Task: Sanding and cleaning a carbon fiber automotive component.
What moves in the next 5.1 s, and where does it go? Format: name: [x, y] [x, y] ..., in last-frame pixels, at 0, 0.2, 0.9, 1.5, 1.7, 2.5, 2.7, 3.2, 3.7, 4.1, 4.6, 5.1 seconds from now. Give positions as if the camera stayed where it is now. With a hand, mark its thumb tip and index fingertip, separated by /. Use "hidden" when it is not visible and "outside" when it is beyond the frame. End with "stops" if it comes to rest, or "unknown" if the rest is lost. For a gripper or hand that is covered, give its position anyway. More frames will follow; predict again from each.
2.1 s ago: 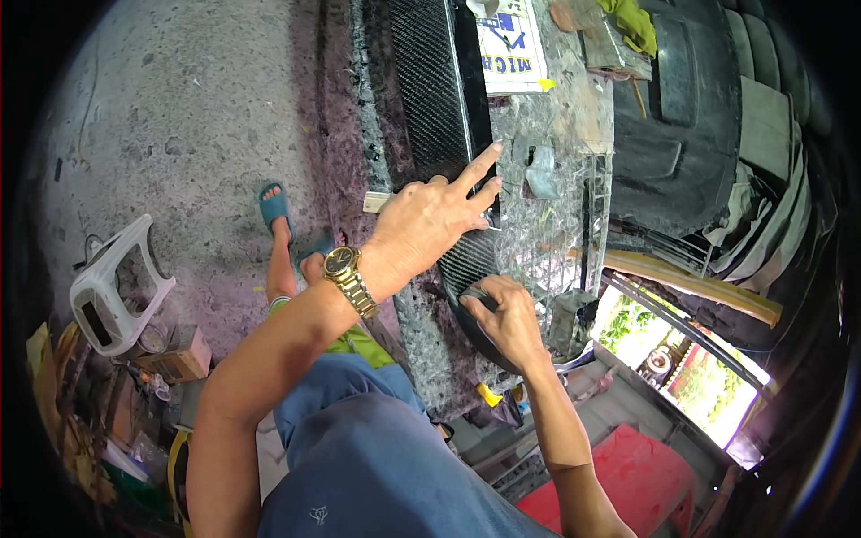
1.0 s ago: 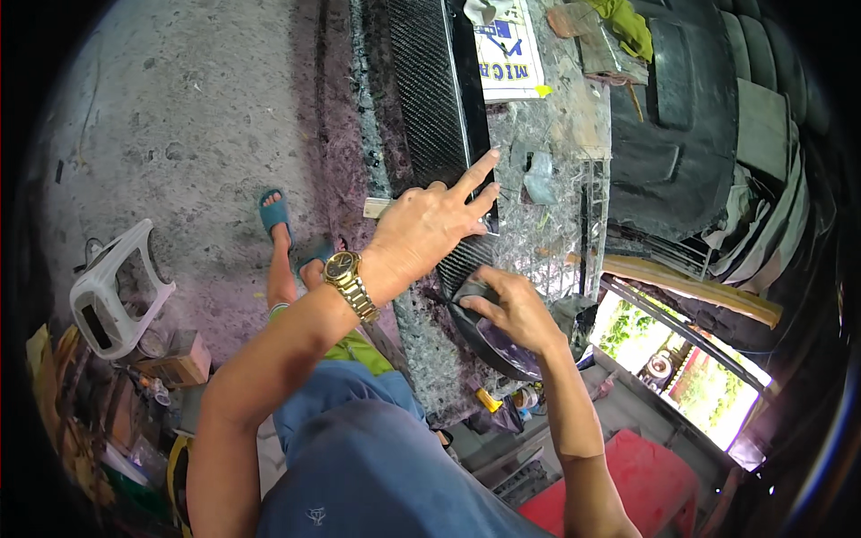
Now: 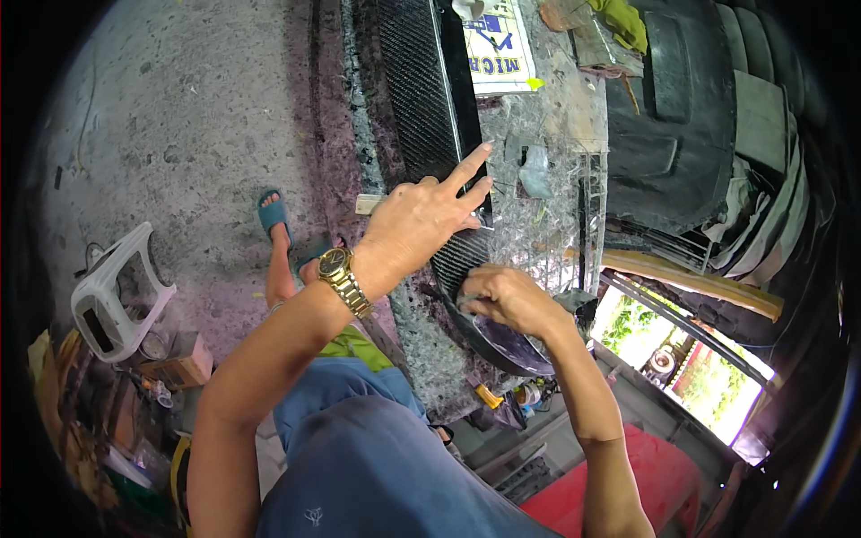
small gray sandpaper piece: [465, 301] [464, 302] [489, 305] [486, 309] [500, 331] [446, 375] [424, 366] [442, 346] [432, 336] [430, 333] [408, 310] [399, 302]
flat wooden sanding stick: [371, 204] [370, 204] [371, 204] [372, 203] [369, 206] [373, 167] [474, 111] [477, 118] [475, 119] [478, 117] [483, 110] [483, 106]
left hand: [471, 222]/[481, 179] [469, 222]/[480, 179] [468, 222]/[479, 179] [470, 222]/[481, 179] [468, 223]/[478, 181] [473, 212]/[472, 186] [506, 187]/[505, 176] [498, 183]/[501, 176] [493, 182]/[500, 177] [496, 183]/[501, 176] [501, 181]/[500, 170] [499, 177]/[497, 164]
right hand: [473, 303]/[471, 294] [476, 309]/[476, 299] [482, 312]/[489, 304] [482, 313]/[487, 303] [494, 343]/[491, 314] [444, 362]/[450, 359] [425, 353]/[430, 353] [444, 331]/[456, 333] [427, 320]/[444, 319] [425, 312]/[438, 312] [420, 300]/[433, 303] [401, 285]/[418, 288]

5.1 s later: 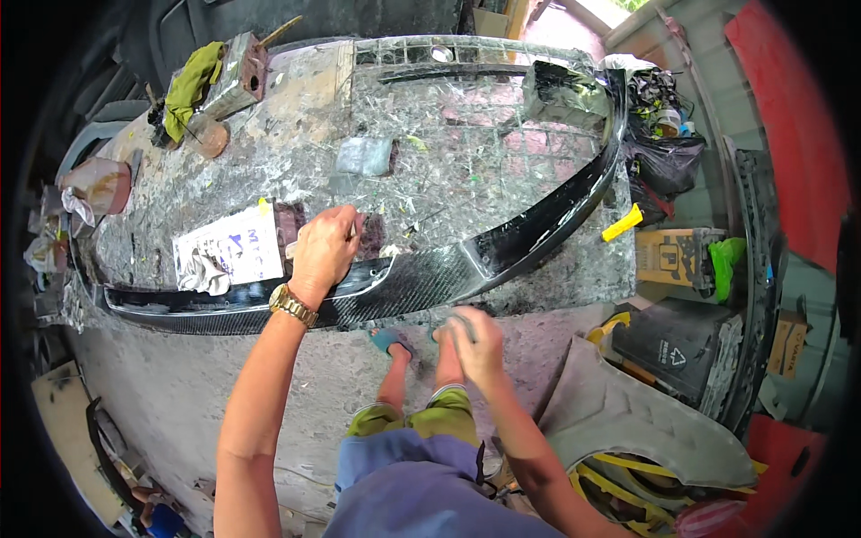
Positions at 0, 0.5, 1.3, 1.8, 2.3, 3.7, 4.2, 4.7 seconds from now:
small gray sandpaper piece: [461, 327] [444, 340] [465, 299] [389, 335] [449, 305] [436, 324] [422, 289] [412, 290]
left hand: [360, 219]/[347, 222] [355, 217]/[340, 223] [363, 209]/[346, 214] [357, 205]/[340, 211] [355, 205]/[340, 211] [346, 190]/[330, 198] [345, 191]/[330, 200] [348, 196]/[332, 206]
right hand: [449, 319]/[455, 307] [435, 335]/[475, 301] [449, 311]/[455, 306] [390, 340]/[396, 327] [456, 297]/[468, 297] [430, 334]/[438, 309] [416, 293]/[440, 285] [400, 295]/[425, 288]

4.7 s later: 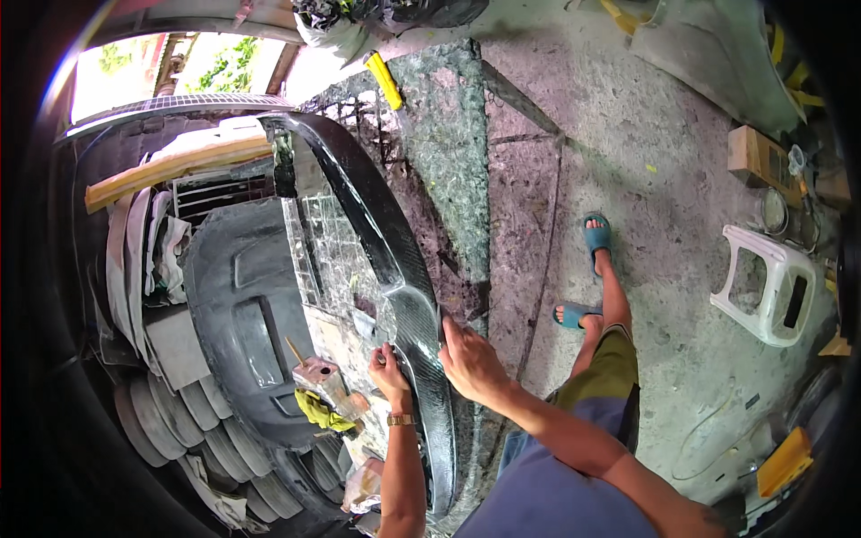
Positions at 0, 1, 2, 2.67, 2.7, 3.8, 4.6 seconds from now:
small gray sandpaper piece: [441, 324] [433, 304] [435, 303] [416, 246] [413, 233] [422, 274] [433, 304]
right hand: [440, 337]/[447, 308] [439, 324]/[434, 293] [438, 326]/[436, 291] [423, 263]/[413, 236] [423, 260]/[413, 233] [428, 290]/[422, 255] [439, 325]/[436, 300]

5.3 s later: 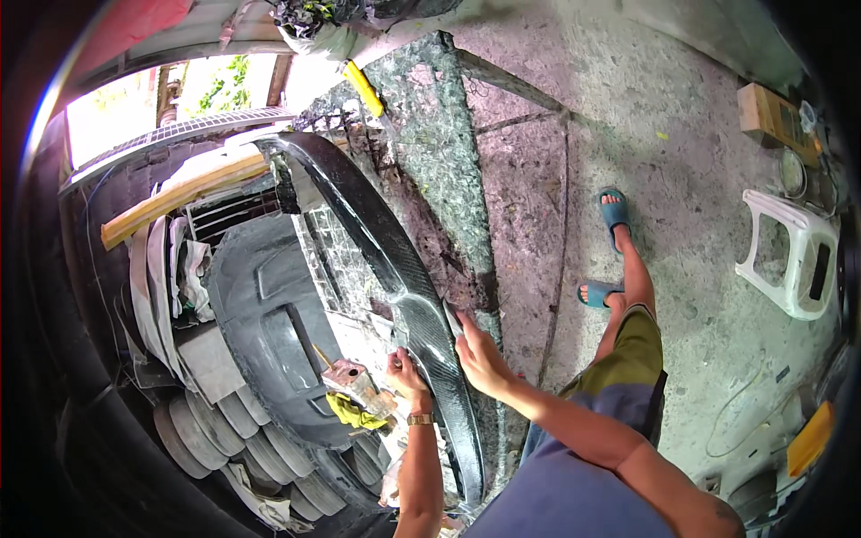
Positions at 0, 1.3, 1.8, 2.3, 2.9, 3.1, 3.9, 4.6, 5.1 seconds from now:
small gray sandpaper piece: [453, 320] [574, 206] hidden hidden hidden hidden hidden hidden hidden
flat wooden sanding stick: hidden hidden hidden [409, 394] [423, 414] [423, 414] hidden hidden hidden
crumpled white rag: hidden [429, 447] [429, 447] [429, 447] [429, 447] [429, 447] [430, 445] [494, 492] [564, 519]
left hand: [397, 341]/[408, 352] [389, 336]/[397, 341] [415, 407]/[416, 412] [412, 399]/[393, 401] [394, 488]/[390, 455] [484, 475]/[486, 456] [430, 472]/[424, 457] [489, 519]/[478, 504] [546, 535]/[534, 530]
right hand: [450, 325]/[447, 294] [578, 206]/[559, 179] [447, 108]/[467, 104] [559, 161]/[556, 157] [370, 391]/[362, 379] [432, 414]/[427, 406] [410, 471]/[414, 465] [441, 527]/[423, 519] outside/[547, 533]

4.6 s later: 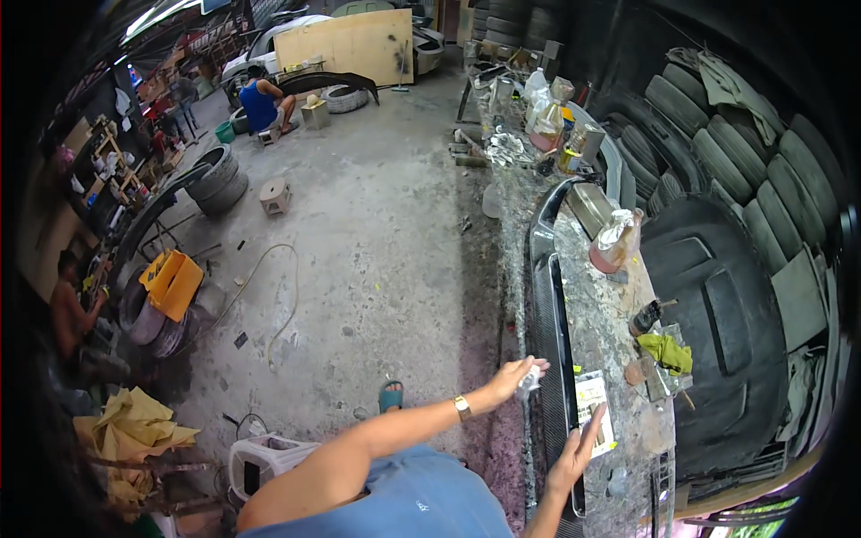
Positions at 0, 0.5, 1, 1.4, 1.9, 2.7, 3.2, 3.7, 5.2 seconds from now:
crumpled white rag: [530, 381] [445, 328] [628, 470] [545, 270] [399, 163] [385, 109] [360, 96] [360, 86] hidden
left hand: [531, 355]/[546, 356] [458, 302]/[474, 290] [325, 329]/[320, 332] [348, 277]/[346, 283] [392, 157]/[393, 160] [380, 99]/[381, 103] [361, 87]/[359, 90] [362, 77]/[357, 79] [428, 2]/[434, 3]
right hand: [577, 426]/[599, 404] [453, 306]/[457, 300] [624, 453]/[637, 454] [542, 260]/[542, 255] [400, 151]/[403, 152] [386, 105]/[390, 104] [364, 89]/[365, 92] [367, 81]/[366, 82] [435, 108]/[434, 111]

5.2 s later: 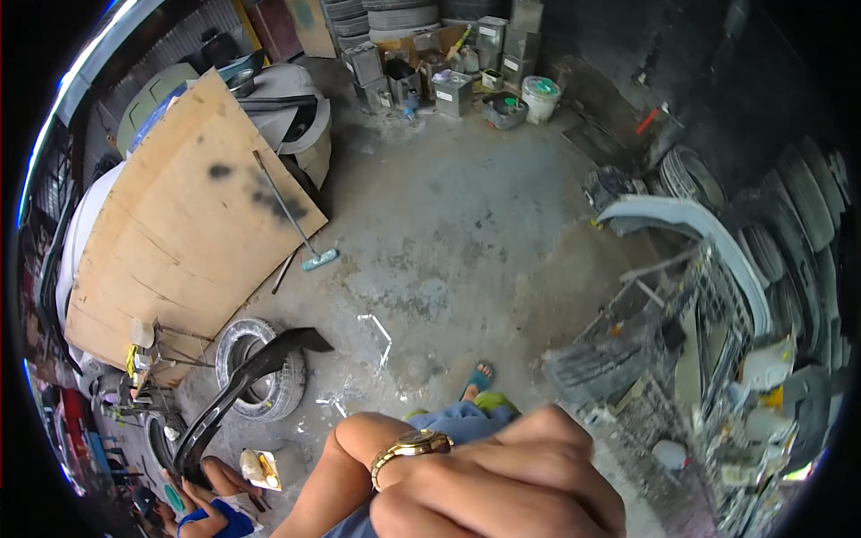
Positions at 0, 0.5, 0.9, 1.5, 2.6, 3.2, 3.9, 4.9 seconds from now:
crumpled white rag: hidden [548, 226] [464, 100] [401, 62] [381, 48] [365, 52] [369, 54] [406, 31]
square metal solvent can: [363, 63] [363, 63] [363, 63] [363, 63] [363, 63] [363, 63] [368, 61] [398, 43]
left hand: outside [341, 25]/[392, 17] [450, 95]/[448, 100] [397, 66]/[399, 62] [350, 66]/[350, 69] [334, 78]/[336, 80] [342, 65]/[343, 67] [342, 77]/[344, 80]
right hand: [545, 459]/[544, 460] [548, 221]/[549, 219] [474, 99]/[473, 101] [401, 60]/[398, 60] [380, 47]/[380, 50] [368, 51]/[366, 54] [370, 53]/[372, 53] [404, 31]/[408, 32]

